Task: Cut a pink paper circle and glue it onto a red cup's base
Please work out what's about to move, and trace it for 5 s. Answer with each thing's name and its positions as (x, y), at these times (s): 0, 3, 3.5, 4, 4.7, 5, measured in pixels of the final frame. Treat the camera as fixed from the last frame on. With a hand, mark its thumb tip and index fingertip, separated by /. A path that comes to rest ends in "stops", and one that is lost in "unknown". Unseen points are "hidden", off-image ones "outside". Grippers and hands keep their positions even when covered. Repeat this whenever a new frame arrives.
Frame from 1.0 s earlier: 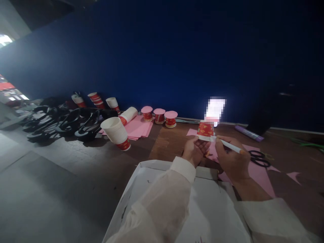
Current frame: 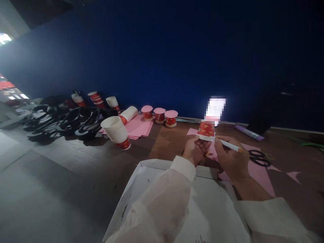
left hand: (198, 136)/(201, 134) (207, 137)/(209, 137) (206, 136)/(206, 138) (210, 137)/(208, 139) (215, 137)/(211, 142) (215, 138)/(211, 143)
right hand: (217, 139)/(215, 138) (218, 139)/(221, 141) (222, 138)/(223, 136) (217, 142)/(214, 136) (216, 141)/(215, 139) (216, 141)/(214, 140)

